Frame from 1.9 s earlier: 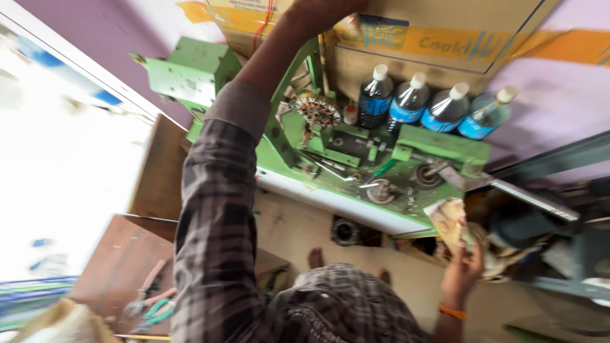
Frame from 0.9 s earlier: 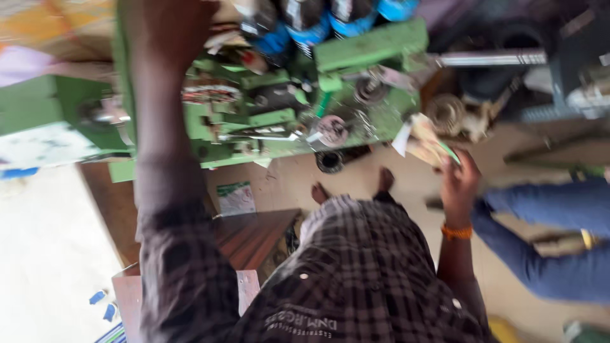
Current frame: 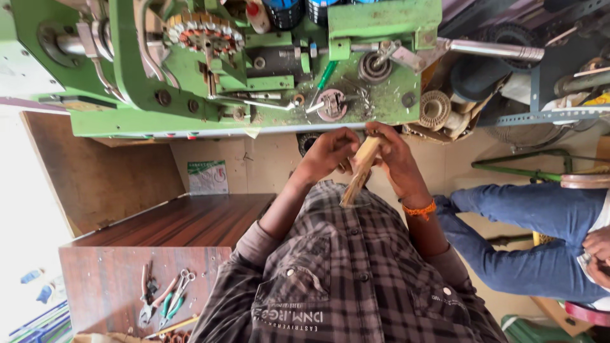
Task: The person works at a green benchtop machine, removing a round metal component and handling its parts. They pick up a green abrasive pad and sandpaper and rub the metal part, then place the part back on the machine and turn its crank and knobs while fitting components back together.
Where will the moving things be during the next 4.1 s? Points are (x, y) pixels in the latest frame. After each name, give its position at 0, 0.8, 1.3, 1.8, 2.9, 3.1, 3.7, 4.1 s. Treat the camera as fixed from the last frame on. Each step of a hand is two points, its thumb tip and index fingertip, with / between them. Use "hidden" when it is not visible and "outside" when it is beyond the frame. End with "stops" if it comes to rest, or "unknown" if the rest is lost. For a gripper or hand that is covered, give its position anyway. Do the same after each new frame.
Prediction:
tan sandpaper piece with green and white printed backing: (360, 167) (361, 152) (358, 157) (355, 165) (361, 164) (363, 162) (356, 170) (348, 170)
left hand: (354, 148)/(356, 148) (352, 174)/(351, 164) (347, 159)/(339, 154) (350, 162)/(347, 152) (351, 159)/(350, 150) (351, 159)/(350, 154) (350, 164)/(346, 153) (339, 156)/(337, 152)
right hand: (384, 146)/(371, 126) (360, 155)/(389, 117) (377, 163)/(375, 132) (358, 172)/(367, 136) (369, 155)/(371, 149) (377, 151)/(374, 147) (365, 157)/(367, 154) (365, 158)/(366, 159)

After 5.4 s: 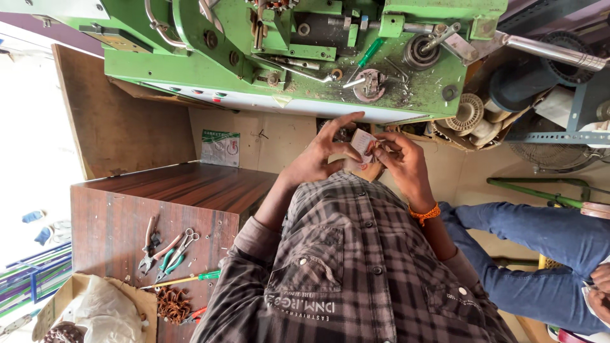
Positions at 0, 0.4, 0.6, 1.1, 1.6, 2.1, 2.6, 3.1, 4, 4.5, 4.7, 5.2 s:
tan sandpaper piece with green and white printed backing: (364, 152) (364, 155) (356, 151) (371, 146) (365, 144) (389, 131) (392, 125) (372, 144) (383, 149) (381, 150) (371, 152) (375, 149)
left hand: (350, 168)/(361, 161) (352, 164)/(357, 156) (355, 152)/(356, 141) (363, 144)/(363, 136) (363, 145)/(361, 134) (375, 146)/(365, 110) (367, 133)/(359, 108) (356, 143)/(364, 132) (369, 146)/(370, 142) (365, 159)/(366, 150) (359, 144)/(356, 127) (360, 143)/(353, 116)
right hand: (376, 151)/(376, 137) (374, 151)/(374, 140) (372, 155)/(373, 144) (370, 155)/(372, 135) (371, 154)/(380, 141) (386, 139)/(390, 129) (388, 144)/(393, 125) (385, 144)/(373, 144) (380, 152)/(383, 135) (378, 153)/(372, 141) (379, 154)/(372, 142) (385, 151)/(382, 137)

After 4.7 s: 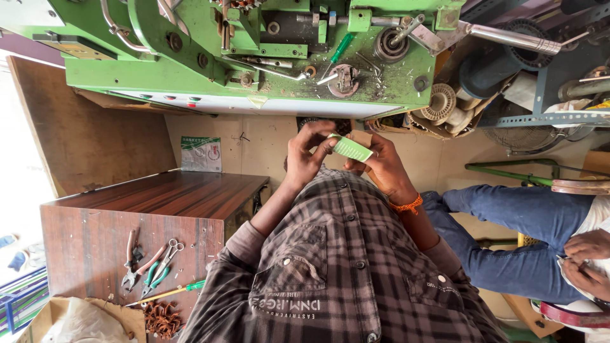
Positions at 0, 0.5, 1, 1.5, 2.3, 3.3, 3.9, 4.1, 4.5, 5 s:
tan sandpaper piece with green and white printed backing: (350, 148) (353, 144) (352, 145) (360, 152) (354, 157) (420, 134) (373, 139) (378, 141) (367, 134) (359, 137)
left hand: (336, 141)/(332, 124) (337, 139)/(328, 113) (341, 137)/(341, 132) (354, 142)/(353, 136) (354, 144)/(356, 138) (349, 135)/(349, 125) (357, 145)/(358, 145) (344, 133)/(350, 123) (356, 148)/(355, 139) (349, 137)/(338, 104)
right hand: (357, 149)/(350, 138) (362, 146)/(359, 132) (358, 146)/(363, 132) (363, 146)/(369, 140) (365, 143)/(368, 141) (441, 126)/(442, 122) (373, 143)/(378, 131) (380, 137)/(388, 129) (369, 138)/(376, 132) (362, 141)/(363, 135)

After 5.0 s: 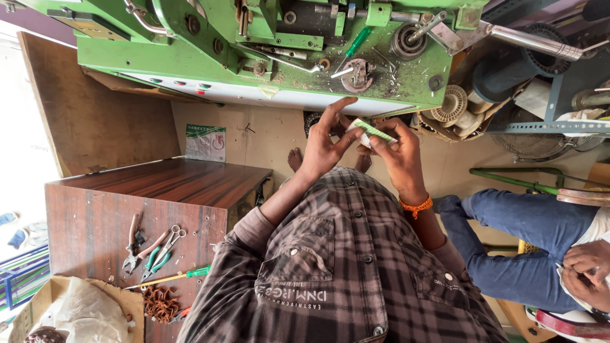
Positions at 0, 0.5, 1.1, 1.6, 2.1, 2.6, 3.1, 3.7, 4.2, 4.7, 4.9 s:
tan sandpaper piece with green and white printed backing: (370, 133) (369, 132) (370, 136) (359, 145) (355, 144) (352, 138) (356, 142) (348, 137) (352, 144) (348, 140) (351, 145)
left hand: (360, 132)/(351, 98) (358, 132)/(357, 120) (359, 137)/(362, 128) (353, 160)/(361, 150) (347, 136)/(348, 132) (346, 136)/(344, 118) (352, 144)/(352, 136) (349, 139)/(350, 131) (352, 143)/(351, 140) (341, 137)/(341, 133) (343, 140)/(344, 139)
right hand: (372, 137)/(374, 132) (366, 140)/(369, 129) (370, 139)/(372, 133) (361, 151)/(356, 146) (369, 141)/(355, 140) (366, 146)/(362, 138) (359, 144)/(364, 140) (361, 143)/(365, 145) (356, 150)/(361, 146) (350, 150)/(356, 120) (353, 154)/(357, 140)

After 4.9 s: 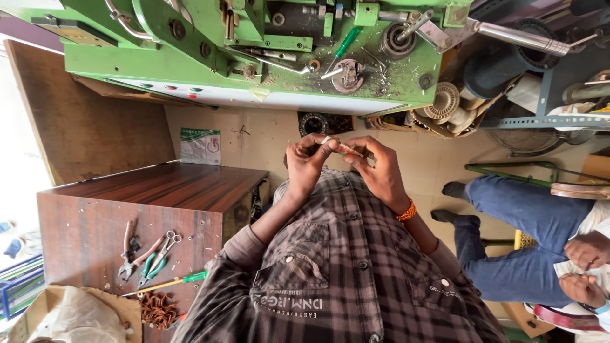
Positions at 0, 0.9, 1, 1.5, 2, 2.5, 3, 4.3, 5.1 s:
tan sandpaper piece with green and white printed backing: (343, 147) (352, 117) (357, 119) (353, 136) (357, 145) (359, 143) (356, 143) (351, 140) (357, 142)
left hand: (335, 142)/(336, 140) (345, 133)/(349, 122) (349, 136)/(353, 124) (348, 140)/(346, 131) (351, 146)/(349, 139) (346, 142)/(345, 142) (350, 138)/(349, 139) (348, 145)/(345, 141) (354, 150)/(353, 147)
right hand: (345, 156)/(349, 142) (356, 135)/(355, 131) (357, 137)/(355, 130) (357, 142)/(364, 121) (363, 145)/(364, 138) (357, 153)/(362, 138) (356, 149)/(359, 143) (360, 146)/(361, 140) (361, 147)/(363, 141)

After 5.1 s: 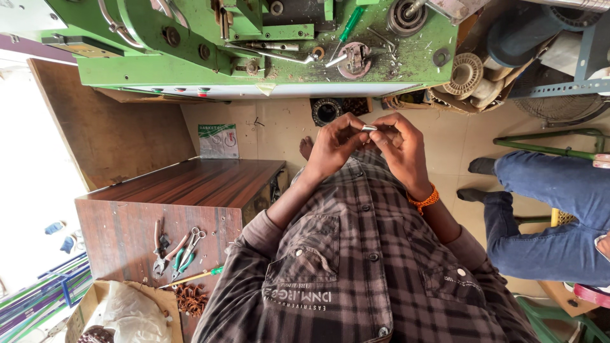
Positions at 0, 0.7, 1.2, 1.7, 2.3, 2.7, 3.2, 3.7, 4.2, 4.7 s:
tan sandpaper piece with green and white printed backing: (369, 128) (366, 131) (370, 132) (369, 131) (374, 141) (368, 140) (359, 140) (371, 141) (353, 140) (334, 134)
left hand: (366, 136)/(365, 133) (358, 131)/(366, 125) (364, 133)/(368, 123) (363, 134)/(366, 116) (368, 150)/(373, 131) (367, 148)/(362, 137) (357, 142)/(354, 133) (365, 148)/(363, 138) (353, 144)/(352, 137) (333, 130)/(332, 130)
right hand: (374, 132)/(375, 126) (369, 136)/(376, 126) (376, 132)/(378, 130) (372, 134)/(374, 125) (386, 129)/(381, 134) (370, 135)/(368, 137) (361, 147)/(361, 134) (380, 141)/(377, 139) (360, 141)/(366, 138) (335, 143)/(340, 132)

